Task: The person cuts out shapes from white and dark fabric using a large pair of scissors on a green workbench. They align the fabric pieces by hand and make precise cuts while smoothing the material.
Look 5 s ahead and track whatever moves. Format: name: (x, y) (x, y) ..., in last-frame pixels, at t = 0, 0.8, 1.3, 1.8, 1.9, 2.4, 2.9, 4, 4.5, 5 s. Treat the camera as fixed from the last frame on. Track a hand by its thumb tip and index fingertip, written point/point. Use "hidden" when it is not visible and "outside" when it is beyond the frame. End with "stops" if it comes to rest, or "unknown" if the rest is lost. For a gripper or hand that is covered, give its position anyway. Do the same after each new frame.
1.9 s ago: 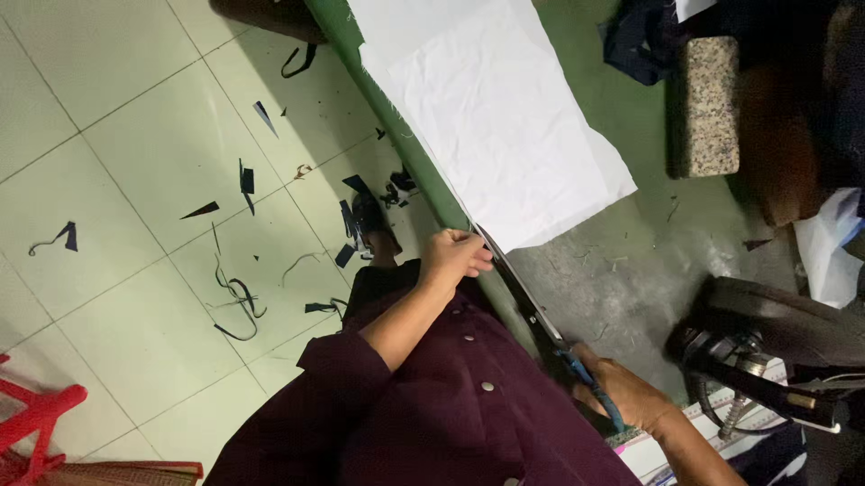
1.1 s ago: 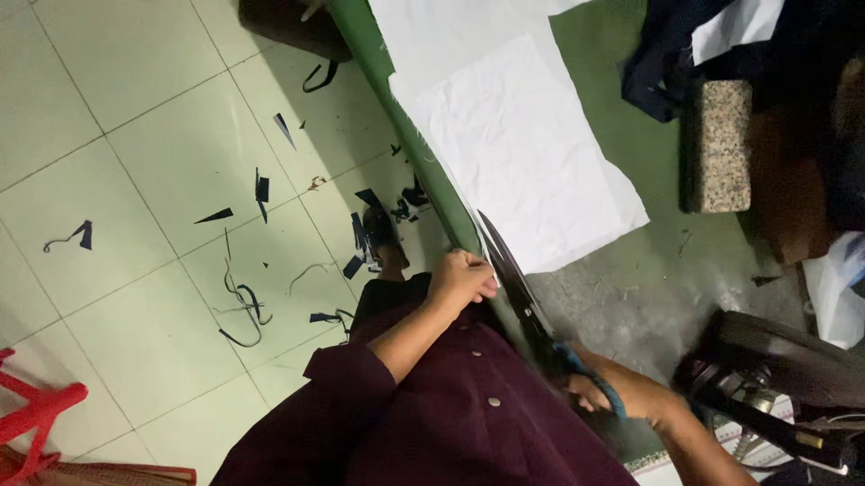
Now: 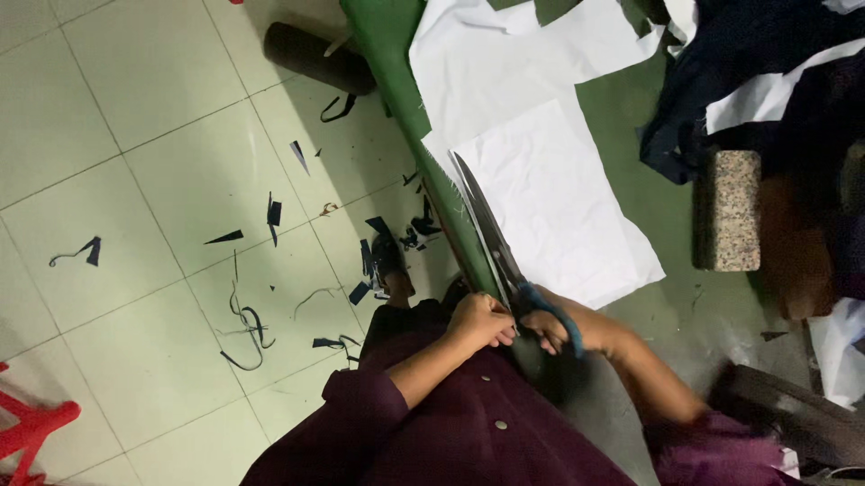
large blue-handled scissors: (507, 263) (495, 249) (641, 409) (660, 388) (667, 380) (683, 380) (672, 357) (645, 304) (644, 287) (629, 264)
left hand: (511, 322)/(511, 321) (376, 232)/(371, 220) (533, 271)/(529, 264) (583, 297)/(578, 238) (580, 301)/(580, 241) (581, 303)/(580, 241) stops
right hand: (524, 321)/(521, 314) (512, 306)/(505, 297) (647, 475)/(654, 480) (673, 455)/(664, 425) (675, 437)/(670, 414) (695, 440)/(689, 427) (671, 386)/(675, 388) (663, 338)/(649, 332) (644, 336)/(640, 316) (626, 314)/(630, 291)

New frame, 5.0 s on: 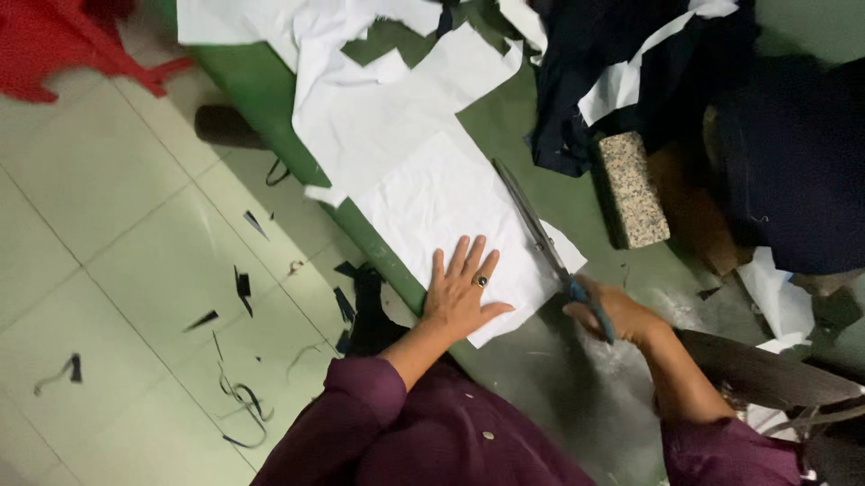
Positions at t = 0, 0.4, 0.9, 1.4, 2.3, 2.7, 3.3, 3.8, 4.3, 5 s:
large blue-handled scissors: (554, 259) (517, 326) (288, 272) (248, 202) (320, 123) (345, 109) (333, 101) (479, 331) (593, 378) (606, 340)
jagged white fabric remnant: (378, 115) (378, 115) (378, 115) (378, 115) (378, 115) (378, 115) (409, 20) (405, 5) stops
small white fabric offcut: (566, 250) (566, 250) (566, 250) (566, 250) (566, 250) (566, 250) (566, 250) (566, 250) (583, 225) hidden
left hand: (513, 308)/(495, 250) (440, 200)/(446, 183) (352, 167)/(358, 163) (354, 161)/(362, 159) (347, 153)/(370, 144) (330, 167)/(354, 141) outside (450, 168)/(451, 166) (569, 212)/(568, 204) (468, 156)/(486, 137)
right hand: (561, 309)/(565, 284) (515, 383)/(490, 395) (251, 359)/(280, 341) (228, 265)/(238, 269) (287, 210)/(302, 210) (304, 187)/(315, 198) (291, 185)/(308, 194) (429, 355)/(441, 382) (523, 412)/(572, 414) (518, 328)/(516, 337)

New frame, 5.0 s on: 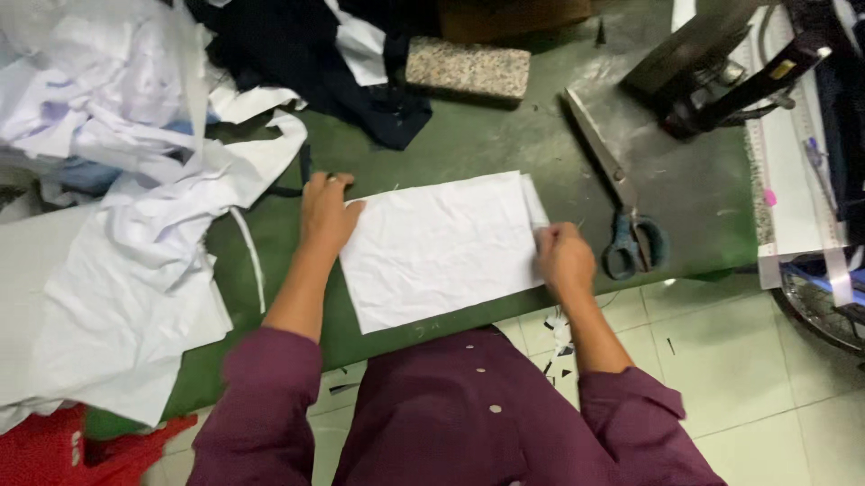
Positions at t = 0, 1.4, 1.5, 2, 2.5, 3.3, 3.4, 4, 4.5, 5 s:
large blue-handled scissors: (616, 189) (616, 189) (616, 189) (616, 189) (616, 189) (599, 292) (578, 345) (428, 443) (426, 423) (435, 387)
rectangular white cut fabric panel: (439, 250) (438, 230) (444, 223) (451, 214) (457, 212) stops
left hand: (362, 207)/(350, 182) (390, 292)/(378, 292) (412, 297)/(402, 301) (423, 296)/(417, 302) (430, 294)/(423, 297) (417, 237)/(415, 242) (397, 245)/(403, 243) (409, 328)/(409, 320) (402, 325)/(404, 329) (410, 322)/(410, 322)
right hand: (543, 232)/(550, 236) (482, 167)/(483, 150) (470, 145)/(467, 131) (497, 271)/(531, 241) (508, 287)/(532, 265) (586, 327)/(602, 311) (579, 364)/(600, 394) (449, 477)/(449, 469) (454, 460)/(459, 455) (474, 420)/(468, 408)

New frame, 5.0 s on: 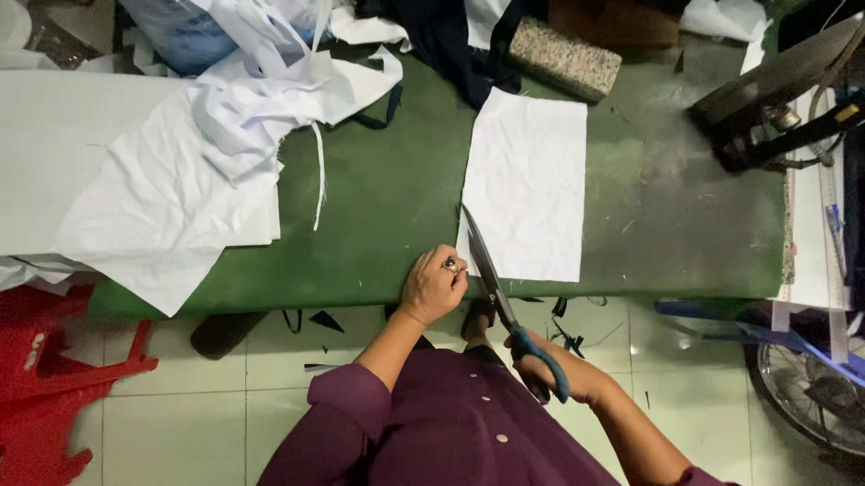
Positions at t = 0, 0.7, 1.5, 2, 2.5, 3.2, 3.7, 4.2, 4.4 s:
large blue-handled scissors: (504, 308) (691, 246) (669, 187) stops
rectangular white cut fabric panel: (527, 186) (527, 186) (536, 190) (507, 190) (375, 229) (349, 235) (53, 185) (80, 187) (80, 187)
left hand: (460, 269)/(460, 270) (445, 306)/(432, 318) (473, 243)/(468, 246) (446, 234)/(445, 229) (326, 253)/(320, 284) (333, 227)/(337, 237) (21, 190)/outside outside outside
right hand: (516, 365)/(507, 357) (657, 284)/(668, 291) (590, 219)/(605, 190) (536, 209)/(563, 196) (439, 199)/(467, 183) (360, 268)/(354, 255) (438, 236)/(445, 228) (498, 252)/(505, 247) (526, 268)/(533, 258)

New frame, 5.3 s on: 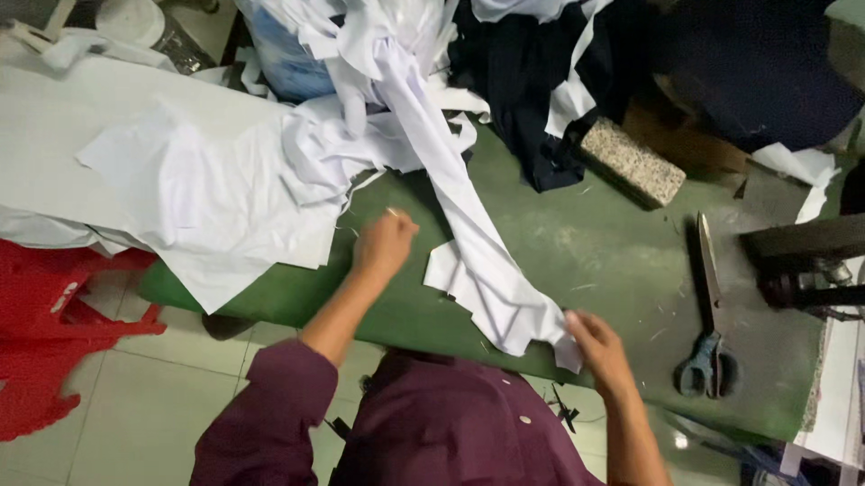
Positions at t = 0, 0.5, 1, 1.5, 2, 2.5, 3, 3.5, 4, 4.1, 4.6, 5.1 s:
long white fabric piece: (473, 243) (606, 284) (721, 189) (505, 243) (492, 295) (489, 260) (489, 260) (489, 260) (489, 260) (489, 260) (489, 260) (492, 309)
wrinkled white fabric pattern piece: (236, 229) (236, 229) (236, 229) (236, 229) (236, 229) (236, 229) (236, 229) (233, 199) (527, 327) (555, 324) (605, 258) (605, 258)
left hand: (416, 231)/(412, 228) (524, 233)/(520, 242) (463, 44)/(467, 37) (308, 227)/(313, 212) (399, 299)/(407, 287) (436, 239)/(432, 209) (342, 271)/(345, 265) (165, 219)/(160, 216) (535, 303)/(529, 299) (542, 293)/(546, 280) (466, 274)/(453, 235) (444, 249)/(442, 239)

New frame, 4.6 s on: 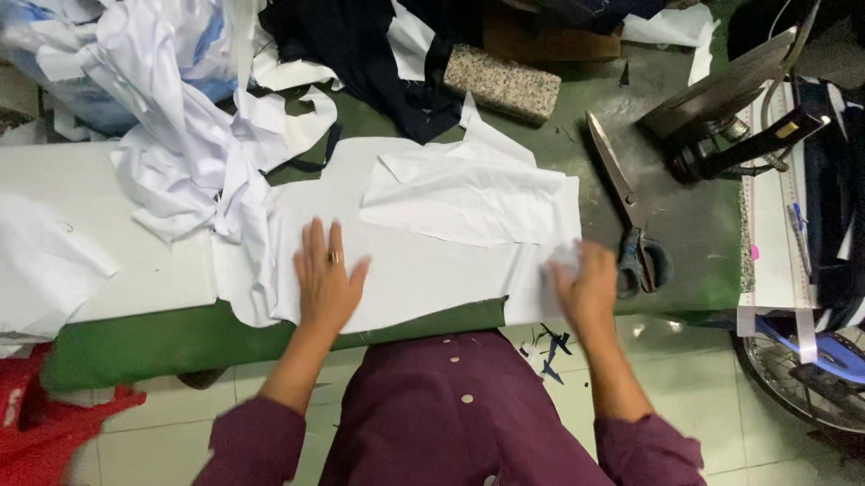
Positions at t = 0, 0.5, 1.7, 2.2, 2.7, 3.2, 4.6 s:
long white fabric piece: (406, 263) (398, 282) (316, 249) stops
wrinkled white fabric pattern piece: (466, 200) (466, 200) (456, 235) (435, 257) (404, 256) (434, 253) (434, 258)
left hand: (362, 261)/(336, 226) (337, 242)/(330, 233) (377, 212)/(375, 209) (378, 284)/(374, 291) (338, 276)/(327, 279) (367, 296)/(356, 308) (364, 310)/(354, 321)
right hand: (549, 265)/(574, 246) (545, 232)/(554, 231) (544, 213)/(555, 180) (545, 275)/(537, 269) (486, 259)/(504, 261) (520, 259)/(533, 266) (523, 269)/(536, 275)

